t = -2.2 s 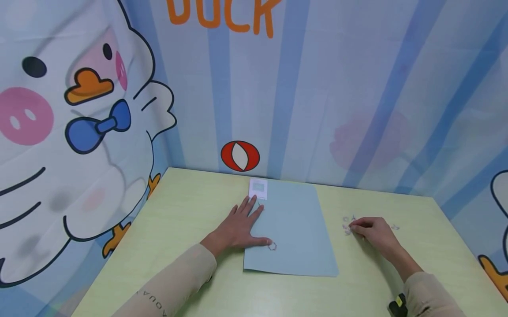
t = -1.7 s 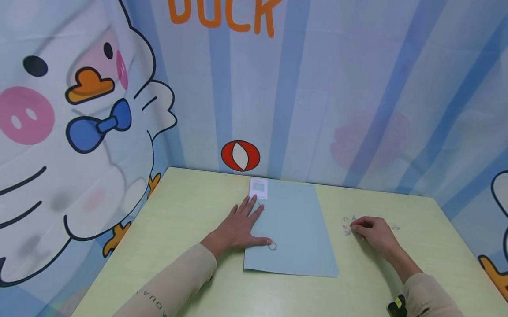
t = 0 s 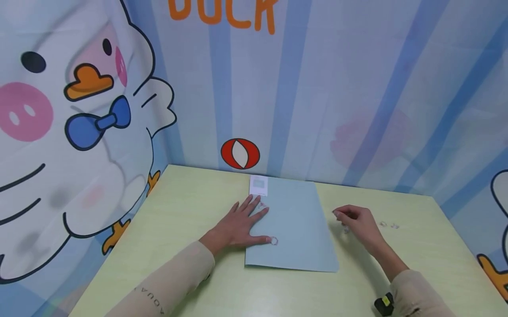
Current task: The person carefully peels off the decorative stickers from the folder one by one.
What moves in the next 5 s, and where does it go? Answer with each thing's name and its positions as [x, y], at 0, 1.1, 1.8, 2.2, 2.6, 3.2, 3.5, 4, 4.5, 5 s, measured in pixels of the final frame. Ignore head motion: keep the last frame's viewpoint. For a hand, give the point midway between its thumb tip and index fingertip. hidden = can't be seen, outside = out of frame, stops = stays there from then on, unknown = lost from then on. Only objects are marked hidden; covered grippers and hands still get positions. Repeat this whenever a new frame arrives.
right hand: [328, 208] [287, 218] [275, 232] [273, 236] [273, 237] [274, 236] [274, 236] [275, 234] [277, 233] [281, 228]

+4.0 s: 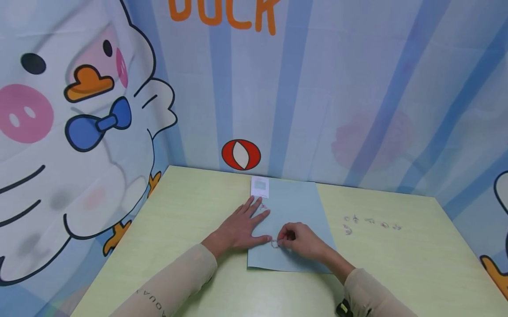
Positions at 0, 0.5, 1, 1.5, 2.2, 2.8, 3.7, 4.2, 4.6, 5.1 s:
ring-shaped wreath sticker: [275, 244] [277, 244] [282, 239] [294, 224] [302, 220] [319, 215] [354, 220] [361, 230] stops
right hand: [276, 235] [278, 234] [282, 229] [294, 218] [302, 214] [316, 209] [350, 212] [356, 222] stops

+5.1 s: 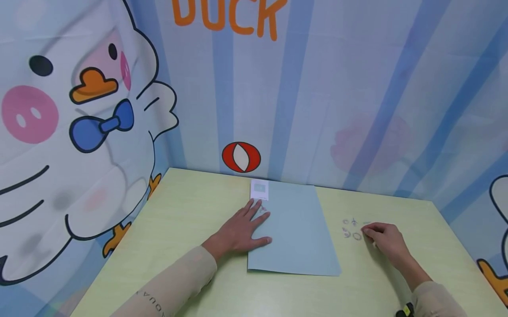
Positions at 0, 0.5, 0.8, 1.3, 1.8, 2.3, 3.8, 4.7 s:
right hand: [355, 224] [356, 222] [354, 218] [322, 205] [288, 203] [267, 204] stops

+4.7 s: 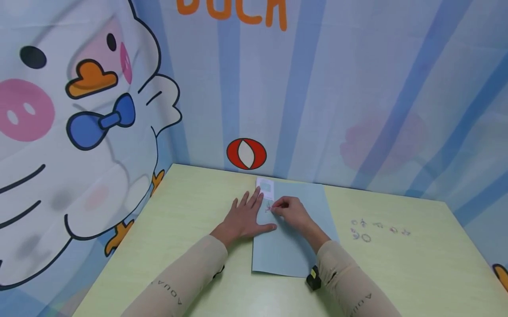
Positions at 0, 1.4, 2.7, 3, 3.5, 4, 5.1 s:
purple flower sprig sticker: [269, 208] [311, 215] [381, 225] [386, 237] stops
right hand: [271, 204] [308, 205] [371, 216] [376, 225] [376, 226] [377, 226] [317, 231]

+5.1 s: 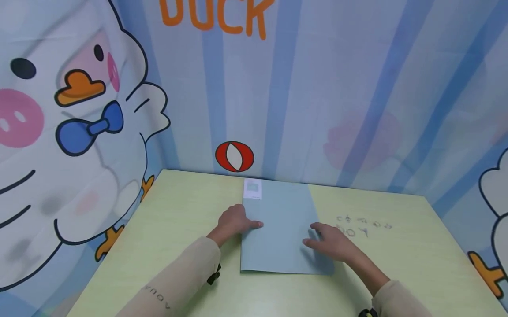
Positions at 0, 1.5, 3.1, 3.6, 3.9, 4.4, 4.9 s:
light blue folder: [284, 225] [281, 220] [312, 195] [294, 211] [283, 218] [272, 236] [268, 242]
left hand: [252, 217] [254, 203] [297, 225] [293, 243] [284, 249] [272, 260] [267, 263]
right hand: [303, 227] [292, 219] [363, 183] [334, 195] [321, 203] [307, 219] [308, 226]

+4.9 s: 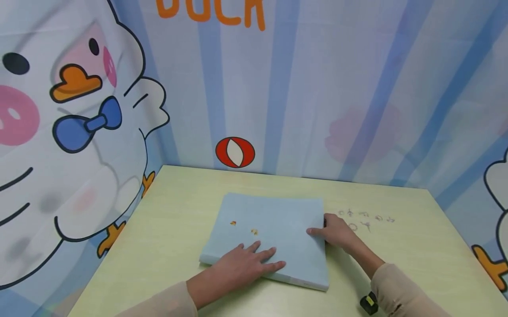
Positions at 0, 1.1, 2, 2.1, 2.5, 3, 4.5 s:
left hand: [269, 259] [255, 216] [245, 223] [243, 227] [249, 242] [260, 248] unknown
right hand: [310, 221] [276, 257] [285, 247] [286, 239] [282, 225] [278, 217] [270, 235]

